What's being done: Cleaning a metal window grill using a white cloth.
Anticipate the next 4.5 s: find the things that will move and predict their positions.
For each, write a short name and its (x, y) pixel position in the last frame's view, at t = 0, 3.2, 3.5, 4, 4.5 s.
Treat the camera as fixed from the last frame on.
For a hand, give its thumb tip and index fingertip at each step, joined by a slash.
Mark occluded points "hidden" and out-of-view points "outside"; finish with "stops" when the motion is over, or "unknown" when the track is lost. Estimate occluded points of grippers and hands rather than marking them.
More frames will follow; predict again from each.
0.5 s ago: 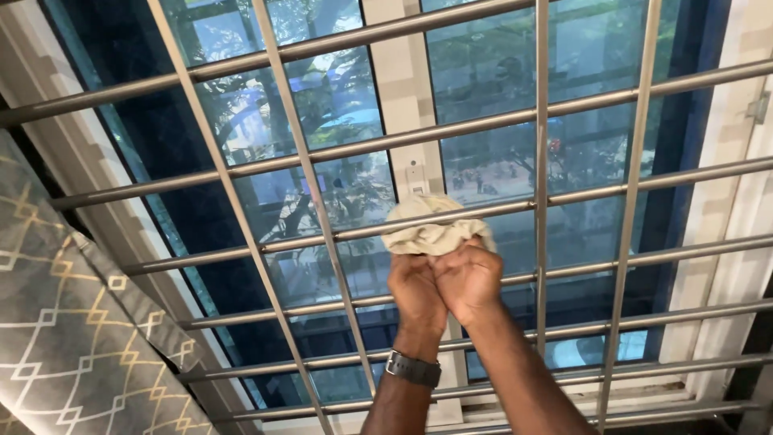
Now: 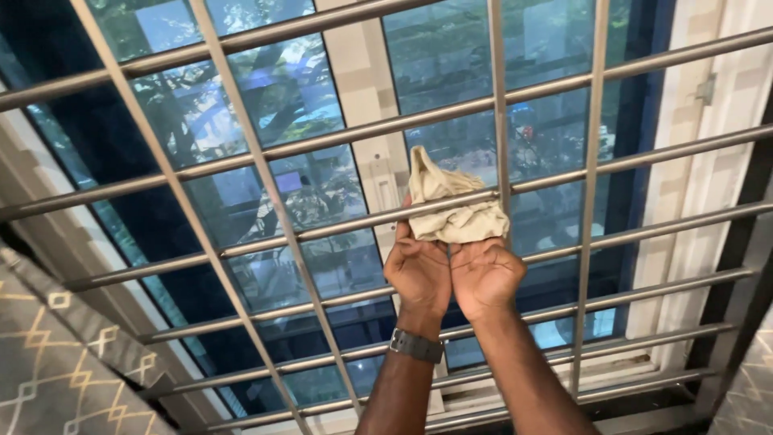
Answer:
white cloth: (454, 208) (370, 405) (341, 347) (347, 339) (339, 341)
left hand: (423, 247)/(410, 194) (356, 401)/(352, 389) (332, 343)/(312, 364) (348, 374)/(332, 347) (313, 379)/(328, 338)
right hand: (476, 255)/(488, 250) (394, 390)/(399, 372) (356, 335)/(361, 320) (335, 371)/(339, 334) (338, 381)/(341, 340)

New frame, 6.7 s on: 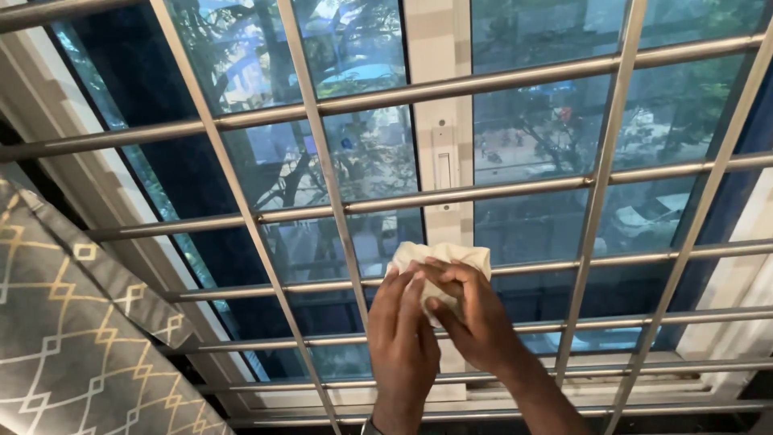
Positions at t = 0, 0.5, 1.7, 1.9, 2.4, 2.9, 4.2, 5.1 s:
white cloth: (440, 272) (535, 258) (465, 281) (499, 274) (486, 274) (427, 280) (490, 320) (488, 312)
left hand: (423, 307)/(423, 279) (517, 292)/(511, 253) (436, 289)/(439, 263) (469, 282)/(470, 254) (453, 280)/(459, 255) (434, 333)/(427, 305) (453, 346)/(446, 321) (470, 307)/(451, 296)
right hand: (429, 304)/(430, 274) (524, 300)/(518, 256) (481, 306)/(476, 260) (512, 298)/(510, 253) (497, 290)/(494, 254) (458, 301)/(449, 255) (526, 315)/(506, 304) (552, 318)/(525, 308)

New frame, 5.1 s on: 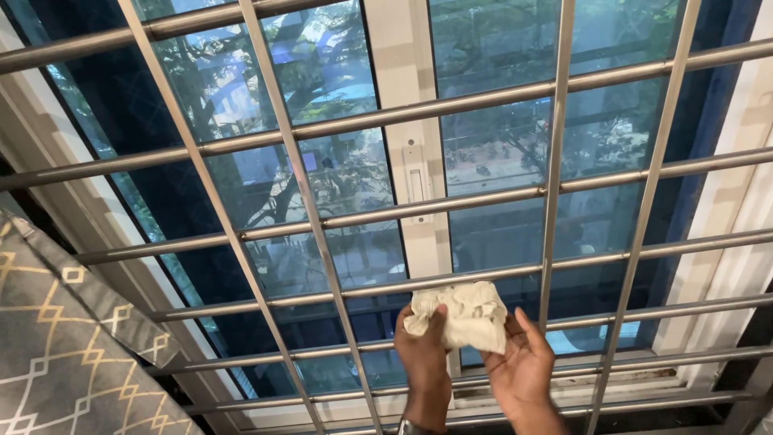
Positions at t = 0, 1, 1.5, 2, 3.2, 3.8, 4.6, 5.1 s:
white cloth: (460, 315) (467, 281) (476, 372) (478, 339) (485, 332) (400, 337) (482, 324) (481, 342)
left hand: (443, 311)/(426, 302) (429, 324)/(433, 279) (460, 380)/(442, 362) (449, 365)/(446, 333) (486, 361)/(483, 327) (393, 365)/(395, 325) (485, 345)/(483, 318) (477, 369)/(439, 352)
right hand: (519, 318)/(495, 310) (511, 333)/(510, 277) (514, 373)/(507, 354) (522, 377)/(510, 339) (502, 357)/(503, 331) (418, 361)/(408, 331) (509, 348)/(497, 324) (512, 388)/(514, 359)

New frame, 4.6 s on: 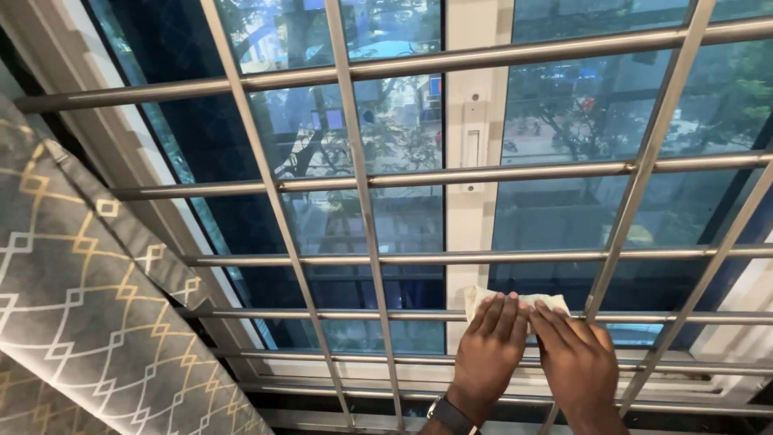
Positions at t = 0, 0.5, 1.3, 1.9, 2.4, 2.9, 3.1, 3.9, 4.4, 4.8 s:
white cloth: (519, 309) (513, 326) (599, 303) (578, 293) (586, 312) (573, 350) (578, 356) (584, 341) (572, 345) (577, 336)
left hand: (521, 331)/(523, 303) (508, 355)/(468, 332) (581, 300)/(569, 301) (606, 312)/(590, 272) (583, 334)/(592, 300) (566, 360)/(553, 343) (561, 364)/(553, 345) (562, 367)/(556, 353) (560, 366)/(555, 336) (572, 359)/(573, 326)
right hand: (545, 337)/(536, 311) (541, 377)/(548, 348) (612, 315)/(657, 298) (580, 326)/(599, 273) (579, 376)/(597, 302) (571, 371)/(585, 343) (573, 367)/(601, 346) (595, 364)/(610, 345) (573, 363)/(590, 334) (580, 357)/(579, 343)

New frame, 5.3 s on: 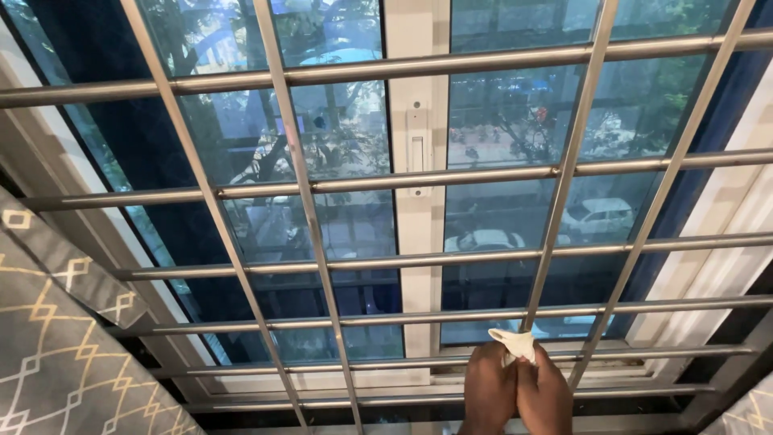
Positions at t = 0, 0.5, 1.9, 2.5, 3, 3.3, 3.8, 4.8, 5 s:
white cloth: (515, 346) (515, 347) (462, 353) (450, 358) (397, 367) (416, 363) (461, 360) (393, 362) (395, 360)
left hand: (515, 368)/(513, 349) (516, 369)/(513, 350) (459, 366)/(452, 356) (449, 374)/(438, 344) (405, 382)/(387, 350) (425, 373)/(416, 354) (458, 370)/(454, 345) (367, 370)/(376, 363) (370, 367)/(370, 362)
right hand: (524, 364)/(530, 345) (526, 369)/(530, 347) (472, 369)/(479, 349) (460, 385)/(459, 354) (409, 385)/(402, 351) (442, 385)/(436, 352) (477, 389)/(477, 354) (417, 395)/(410, 359) (419, 406)/(410, 365)

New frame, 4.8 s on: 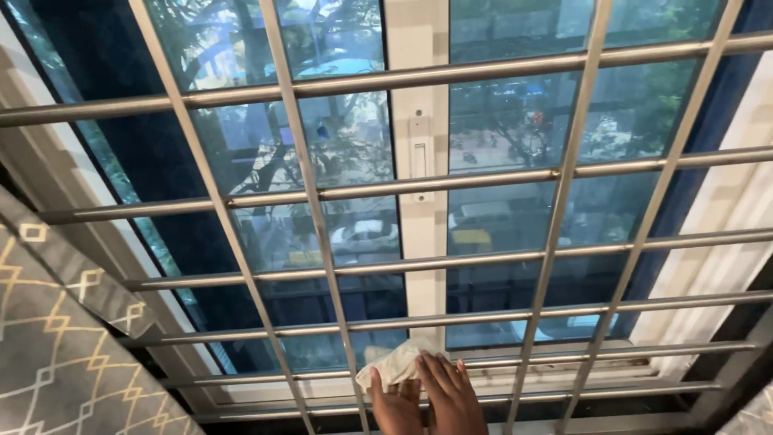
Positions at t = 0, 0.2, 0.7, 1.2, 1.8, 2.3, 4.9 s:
white cloth: (402, 365) (404, 363) (450, 364) (464, 380) (452, 397) (469, 379) hidden
left hand: (376, 374)/(385, 367) (379, 371)/(379, 365) (377, 381)/(421, 352) (394, 396)/(436, 362) (417, 401)/(432, 379) (402, 382)/(437, 353) unknown
right hand: (427, 397)/(420, 361) (429, 409)/(419, 367) (446, 394)/(445, 378) (487, 389)/(481, 365) (468, 384)/(460, 380) (506, 413)/(491, 370) unknown

